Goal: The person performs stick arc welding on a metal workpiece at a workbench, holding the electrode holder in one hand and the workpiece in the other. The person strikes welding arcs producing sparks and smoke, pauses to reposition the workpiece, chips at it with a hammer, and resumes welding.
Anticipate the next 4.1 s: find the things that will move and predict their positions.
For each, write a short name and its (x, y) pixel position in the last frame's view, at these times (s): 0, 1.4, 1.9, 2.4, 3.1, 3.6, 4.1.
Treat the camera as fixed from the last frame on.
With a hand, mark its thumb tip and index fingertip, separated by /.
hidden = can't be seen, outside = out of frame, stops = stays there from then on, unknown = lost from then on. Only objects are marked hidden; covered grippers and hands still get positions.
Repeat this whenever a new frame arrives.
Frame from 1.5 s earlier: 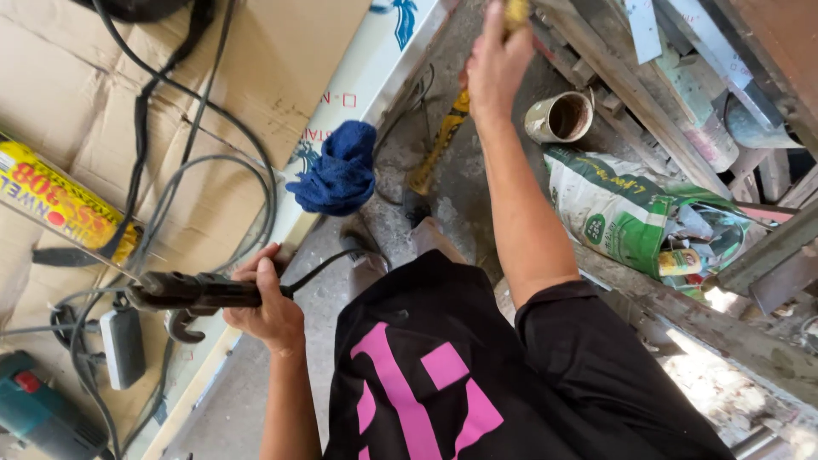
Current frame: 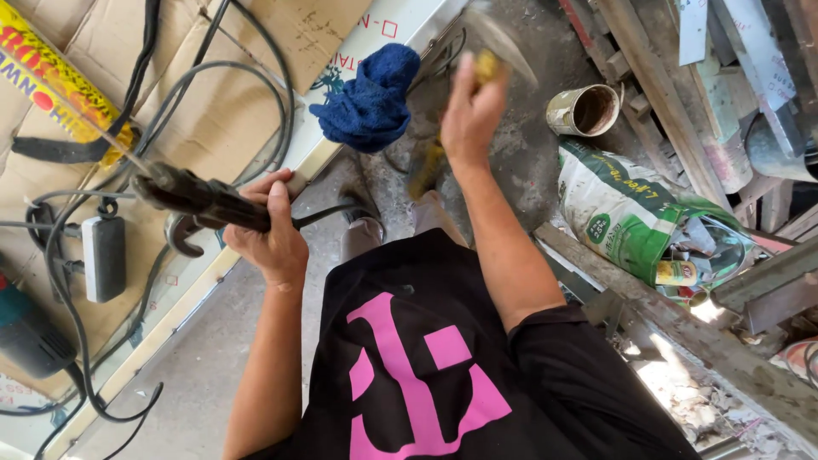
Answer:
black electrode holder with welding rod: (204, 201) (209, 194) (172, 200) (225, 198) (250, 194) (171, 264) (124, 323)
yellow-handled hammer: (468, 100) hidden (371, 114) (453, 181) (460, 179) (452, 158) (447, 181)
blue cloth: (368, 102) (399, 56) (348, 82) (313, 215) (339, 228) (301, 247) (267, 288)
left hand: (275, 187)/(281, 207) (267, 189)/(280, 200) (251, 188)/(260, 210) (303, 203)/(280, 200) (304, 216)/(296, 222) (242, 259)/(246, 274) (211, 292)/(215, 308)
right hand: (476, 62)/(474, 70) (427, 11)/(451, 20) (336, 103)/(361, 107) (486, 147)/(479, 159) (468, 125)/(469, 128) (449, 129)/(451, 127) (422, 156)/(433, 151)

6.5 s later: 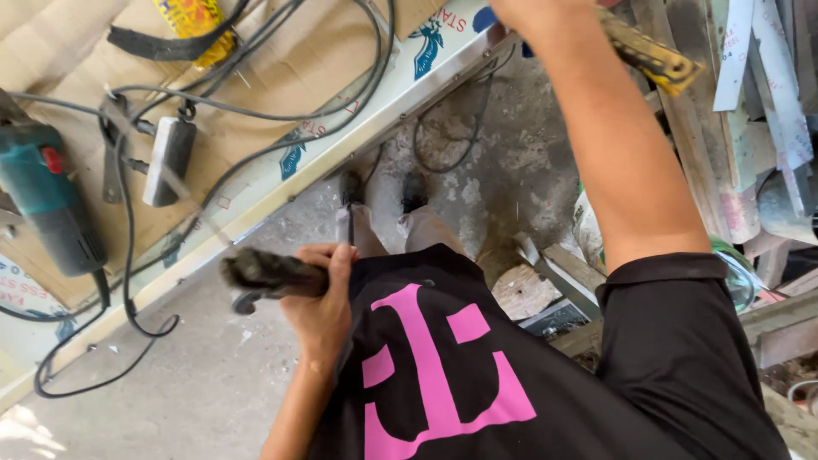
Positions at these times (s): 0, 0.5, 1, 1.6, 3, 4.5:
black electrode holder with welding rod: (275, 275) (314, 237) (268, 284) (280, 283) (510, 328) (507, 329)
yellow-handled hammer: hidden hidden hidden (266, 116) (364, 57) (364, 57)
left hand: (342, 247)/(339, 269) (363, 249)/(350, 269) (325, 276)/(319, 295) (343, 271)/(333, 291) (484, 332)/(498, 315) (483, 330)/(496, 319)

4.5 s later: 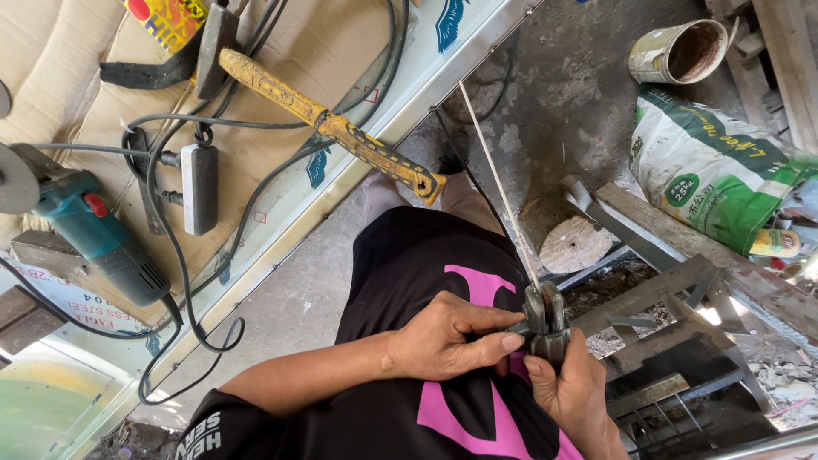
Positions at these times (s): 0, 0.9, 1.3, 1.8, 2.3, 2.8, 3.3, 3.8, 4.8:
black electrode holder with welding rod: (546, 325) (545, 324) (545, 326) (545, 327) (482, 332) (416, 348) (413, 347) (437, 354) (530, 314)
yellow-handled hammer: (311, 112) (311, 112) (311, 112) (311, 112) (311, 112) (228, 76) (519, 139) (502, 119) (572, 357)
left hand: (511, 343)/(527, 323) (507, 344)/(523, 321) (509, 348)/(519, 323) (511, 347)/(524, 324) (467, 367)/(467, 344) (402, 383)/(411, 339) (391, 377)/(401, 352) (418, 378)/(424, 351) (515, 331)/(516, 333)
right hand: (528, 357)/(553, 336) (529, 354)/(548, 333) (527, 358)/(547, 336) (526, 358)/(546, 338) (602, 87)/(611, 65) (266, 88)/(261, 61) (516, 91)/(520, 96) (485, 71)/(490, 79) (520, 348)/(527, 334)

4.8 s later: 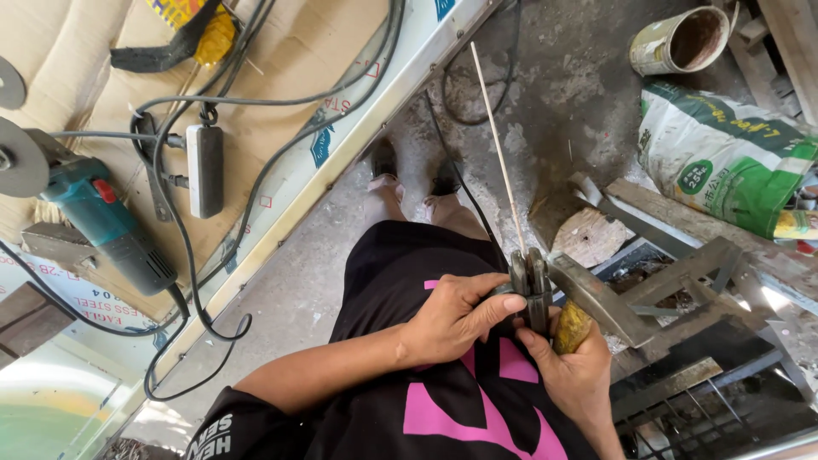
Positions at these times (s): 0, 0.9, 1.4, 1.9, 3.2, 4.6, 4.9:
black electrode holder with welding rod: (532, 291) (529, 287) (530, 286) (499, 300) (508, 274) (513, 286) (511, 284)
yellow-handled hammer: (575, 326) (574, 321) (575, 318) (594, 236) (573, 273) (548, 365) (550, 364)
left hand: (518, 301)/(519, 308) (516, 297)/(524, 300) (516, 293)/(519, 301) (485, 313)/(483, 313) (493, 293)/(503, 277) (493, 298)/(500, 312) (492, 296)/(504, 304)
right hand: (523, 330)/(530, 317) (522, 327)/(531, 315) (521, 324)/(521, 315) (557, 229)/(549, 239) (563, 279)/(570, 276) (511, 327)/(525, 287) (512, 327)/(520, 287)

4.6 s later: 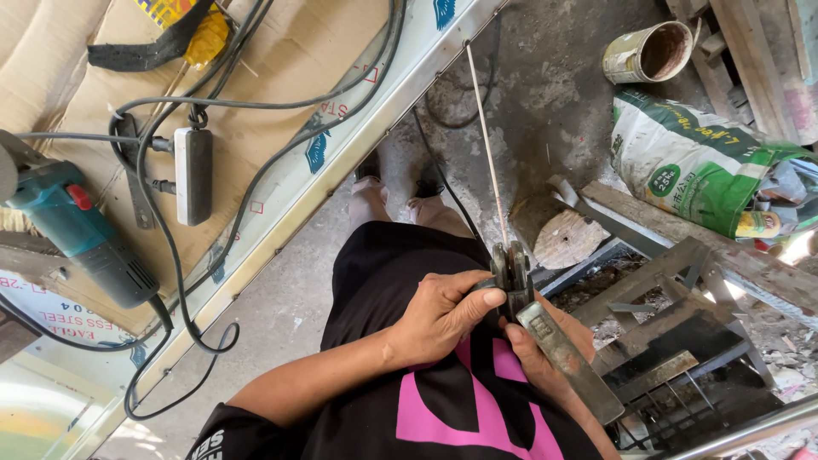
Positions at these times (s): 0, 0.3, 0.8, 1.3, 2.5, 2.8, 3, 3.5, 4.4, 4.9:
black electrode holder with welding rod: (514, 281) (511, 280) (512, 278) (475, 294) (456, 288) (456, 279) (461, 281) (458, 274) (511, 293) (507, 295)
yellow-handled hammer: (560, 355) (559, 355) (560, 351) (525, 149) (539, 24) outside (484, 47) (518, 94) (543, 334) (542, 347)
blue cloth: hidden hidden hidden hidden hidden outside (424, 35) (505, 38) stops
left hand: (499, 292)/(503, 307) (499, 290)/(508, 299) (495, 290)/(506, 295) (457, 304)/(452, 312) (435, 296)/(438, 304) (435, 290)/(439, 297) (441, 290)/(453, 285) (443, 282)/(456, 279) (492, 307)/(499, 296) (489, 304)/(497, 313)
right hand: (512, 323)/(523, 283) (511, 322)/(516, 283) (510, 323)/(518, 289) (500, 129)/(510, 118) unknown

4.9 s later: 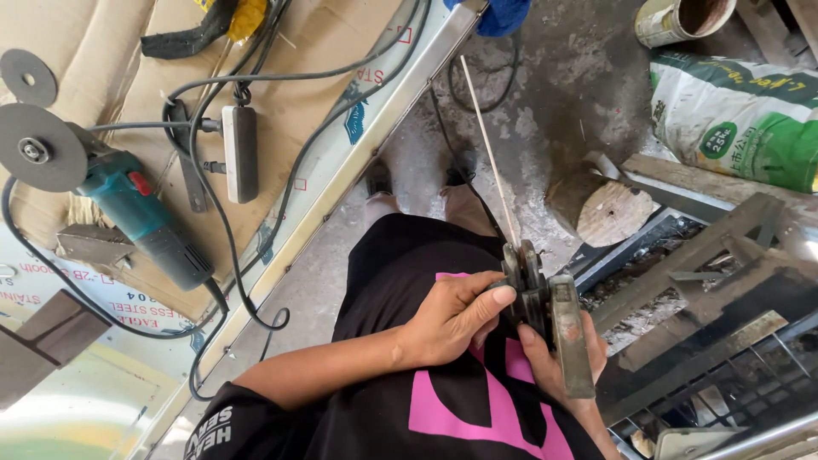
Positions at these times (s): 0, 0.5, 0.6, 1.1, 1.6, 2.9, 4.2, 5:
black electrode holder with welding rod: (528, 285) (530, 281) (530, 280) (527, 282) (527, 286) (499, 288) (522, 263) (515, 254)
yellow-handled hammer: (569, 339) (573, 337) (574, 336) (571, 335) (571, 338) (579, 281) (580, 275) (574, 291)
left hand: (507, 292)/(517, 303) (511, 291)/(514, 310) (512, 289)/(513, 310) (508, 291)/(519, 299) (508, 295)/(505, 314) (477, 294)/(486, 299) (492, 280)/(508, 267) (487, 273)/(507, 273)
right hand: (524, 327)/(551, 308) (527, 325)/(551, 305) (525, 326)/(552, 306) (523, 326)/(547, 302) (526, 326)/(548, 305) (561, 264)/(543, 271) (534, 312)/(551, 273) (520, 294)/(546, 271)

